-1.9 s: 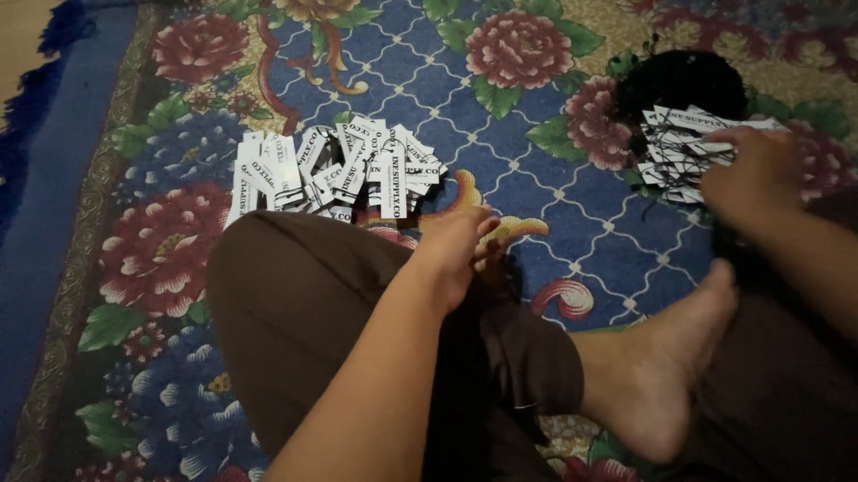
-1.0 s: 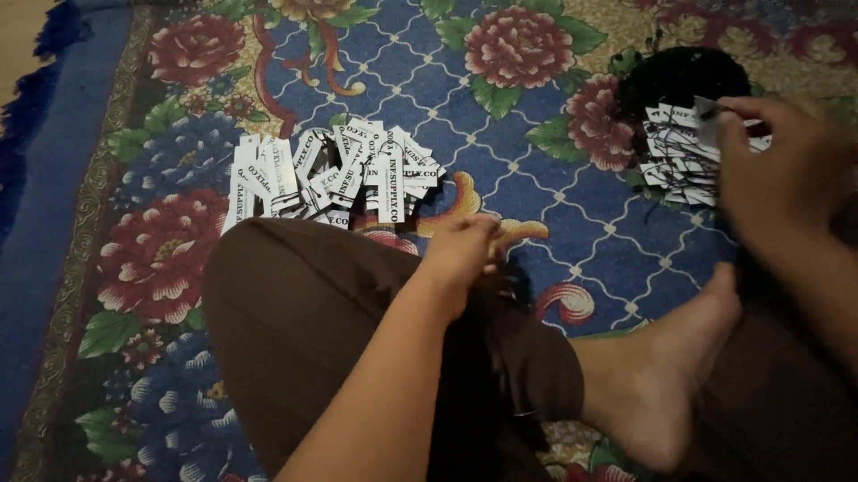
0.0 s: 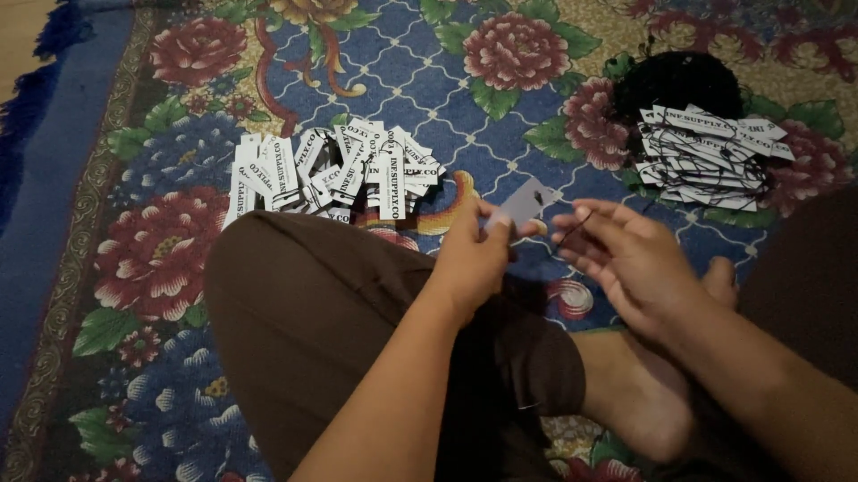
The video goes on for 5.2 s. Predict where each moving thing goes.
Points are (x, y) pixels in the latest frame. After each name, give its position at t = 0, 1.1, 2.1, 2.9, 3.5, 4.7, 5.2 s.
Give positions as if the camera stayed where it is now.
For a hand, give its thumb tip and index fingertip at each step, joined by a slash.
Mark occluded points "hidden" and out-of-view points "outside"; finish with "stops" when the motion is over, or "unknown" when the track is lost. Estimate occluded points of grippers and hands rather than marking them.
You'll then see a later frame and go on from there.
white printed tag with black string: (516, 212) (533, 248) (532, 240) (549, 232) (540, 228) (551, 229) (557, 222)
left hand: (502, 221)/(502, 222) (524, 260)/(534, 232) (525, 246)/(528, 227) (537, 233)/(541, 214) (540, 230)/(532, 218) (537, 245)/(540, 228) (534, 236)/(539, 213)
right hand: (589, 216)/(576, 207) (559, 260)/(543, 262) (558, 257)/(546, 255) (583, 237)/(564, 233) (562, 239)/(557, 250) (576, 243)/(563, 235) (553, 255)/(551, 242)

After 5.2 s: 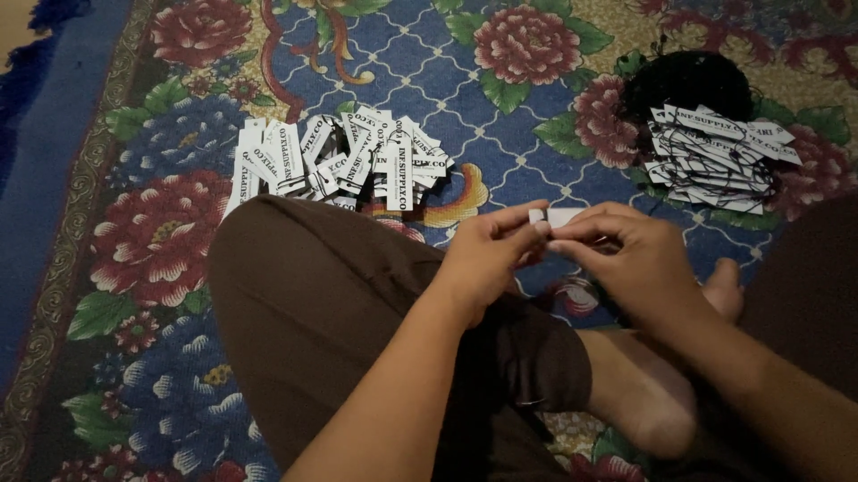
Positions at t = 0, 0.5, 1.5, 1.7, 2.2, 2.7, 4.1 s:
white printed tag with black string: (566, 220) (571, 226) (564, 260) (564, 257) (570, 264) (581, 265) (573, 210)
left hand: (542, 233)/(547, 210) (543, 235)/(534, 207) (535, 224)/(532, 208) (532, 223)/(529, 208) (541, 237)/(532, 217) (545, 244)/(536, 221) (531, 231)/(517, 209)
right hand: (560, 252)/(558, 240) (574, 247)/(584, 242) (569, 241)/(561, 226) (570, 240)/(562, 227) (567, 243)/(595, 207) (572, 248)/(593, 203) (552, 256)/(562, 192)

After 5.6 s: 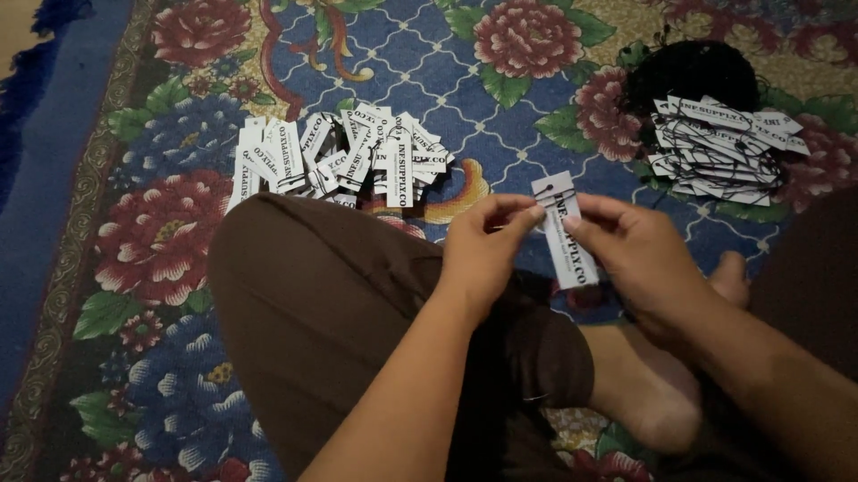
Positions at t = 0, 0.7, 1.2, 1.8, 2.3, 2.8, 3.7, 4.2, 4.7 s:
white printed tag with black string: (566, 230) (562, 256) (556, 244) (391, 153) stops
white printed tag with black string: (711, 112) (711, 112) (711, 112) (711, 112) (711, 112) (699, 112) (706, 101) (586, 202) (581, 222)
left hand: (544, 215)/(534, 207) (547, 226)/(542, 215) (520, 236)/(513, 235) (386, 169)/(385, 185) (441, 165)/(413, 179) (477, 191)/(480, 194) (489, 197)/(486, 196) (556, 216)/(535, 188) (541, 215)/(538, 207)
right hand: (566, 230)/(562, 202) (564, 254)/(571, 205) (594, 225)/(595, 188) (598, 222)/(610, 184) (609, 213)/(617, 182) (715, 159)/(713, 134) (713, 117)/(706, 102) (581, 202)/(580, 190) (588, 205)/(572, 197)

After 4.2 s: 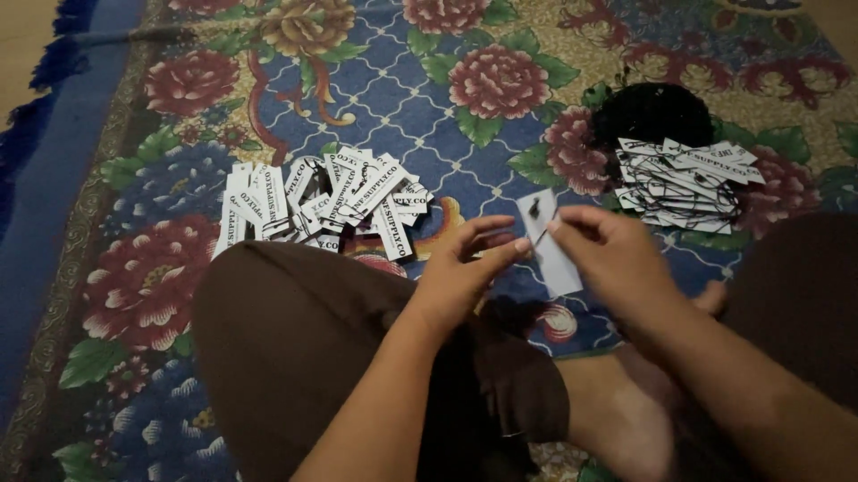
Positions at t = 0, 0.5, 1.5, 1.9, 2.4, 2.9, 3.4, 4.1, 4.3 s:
white printed tag with black string: (548, 242) (547, 260) (556, 298) (542, 260) (517, 256) (554, 264) (570, 287) (571, 325) (549, 309)
left hand: (530, 247)/(511, 220) (516, 247)/(514, 238) (534, 286)/(530, 289) (523, 264)/(520, 257) (514, 256)/(509, 249) (513, 266)/(516, 260) (526, 271)/(526, 278) (535, 295)/(518, 312) (531, 278)/(528, 285)
right hand: (553, 234)/(552, 222) (560, 236)/(546, 228) (553, 310)/(554, 300) (530, 269)/(532, 252) (518, 259)/(518, 236) (561, 254)/(558, 209) (587, 263)/(578, 243) (572, 313)/(553, 283) (547, 298)/(548, 267)

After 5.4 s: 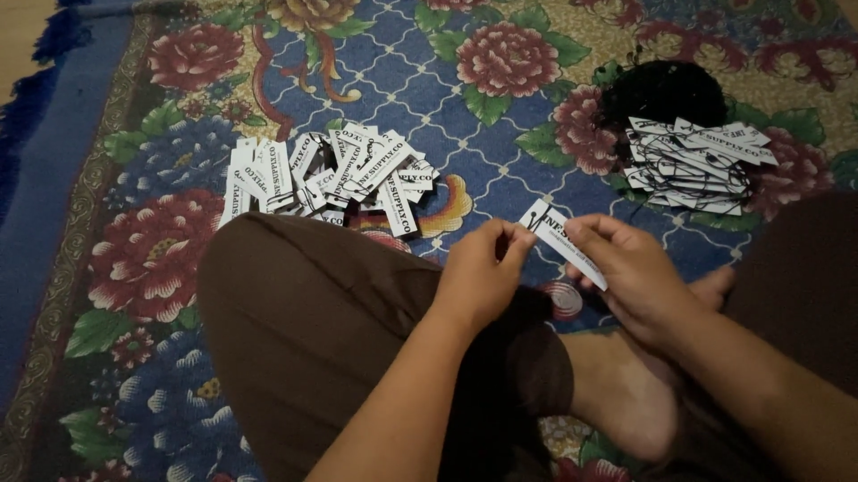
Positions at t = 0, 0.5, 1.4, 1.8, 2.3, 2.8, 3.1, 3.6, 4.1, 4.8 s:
white printed tag with black string: (564, 244) (572, 261) (561, 254) (553, 274) (543, 257) (555, 275) (563, 280) (561, 278) (551, 282) (562, 273)
left hand: (530, 243)/(524, 251) (533, 235)/(534, 233) (524, 233)/(517, 226) (529, 233)/(520, 229) (526, 234)/(521, 229) (535, 247)/(536, 240) (538, 247)/(537, 237) (539, 244)/(537, 234) (530, 237)/(518, 240) (544, 242)/(538, 241)
right hand: (570, 225)/(563, 231) (562, 235)/(558, 228) (564, 235)/(551, 226) (541, 255)/(530, 246) (545, 252)/(543, 238) (555, 236)/(545, 235) (554, 238)/(547, 232) (555, 239)/(548, 230) (545, 253)/(543, 235) (549, 238)/(554, 236)

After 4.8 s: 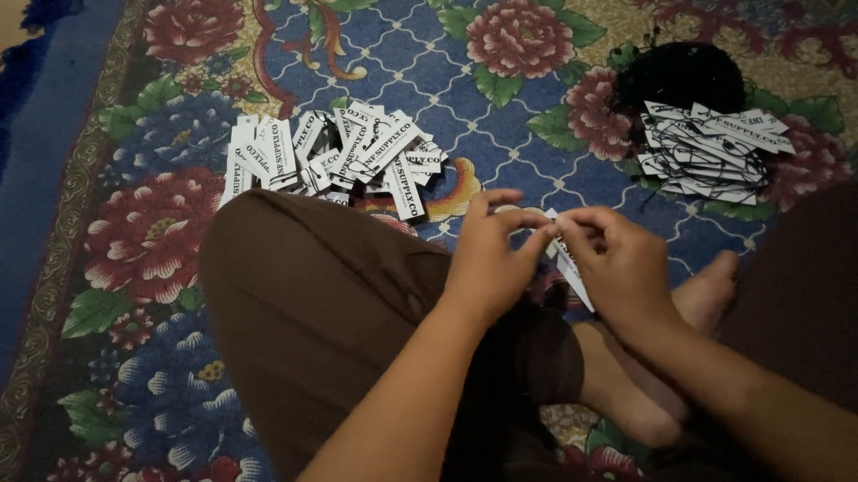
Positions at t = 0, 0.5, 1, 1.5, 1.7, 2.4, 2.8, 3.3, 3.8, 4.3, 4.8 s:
white printed tag with black string: (570, 262) (558, 252) (559, 208) (421, 150) stops
white printed tag with black string: hidden hidden hidden hidden hidden hidden hidden (697, 130) (665, 130) (539, 216) (561, 214)
left hand: (554, 230)/(547, 229) (538, 228)/(525, 229) (502, 216)/(507, 220) (462, 172)/(416, 173) (472, 185)/(433, 174) (464, 200)/(439, 175) (464, 205)/(439, 180) (462, 206)/(437, 181) (465, 201)/(441, 185) (532, 202)/(516, 190) (517, 192)/(513, 183)
right hand: (558, 226)/(563, 225) (540, 255)/(533, 226) (604, 211)/(625, 173) (623, 224)/(632, 202) (672, 192)/(672, 170) (732, 140)/(731, 122) (713, 137)/(722, 118) (695, 146)/(718, 129) (678, 129)/(683, 122) (543, 206)/(547, 192) (572, 195)/(571, 190)

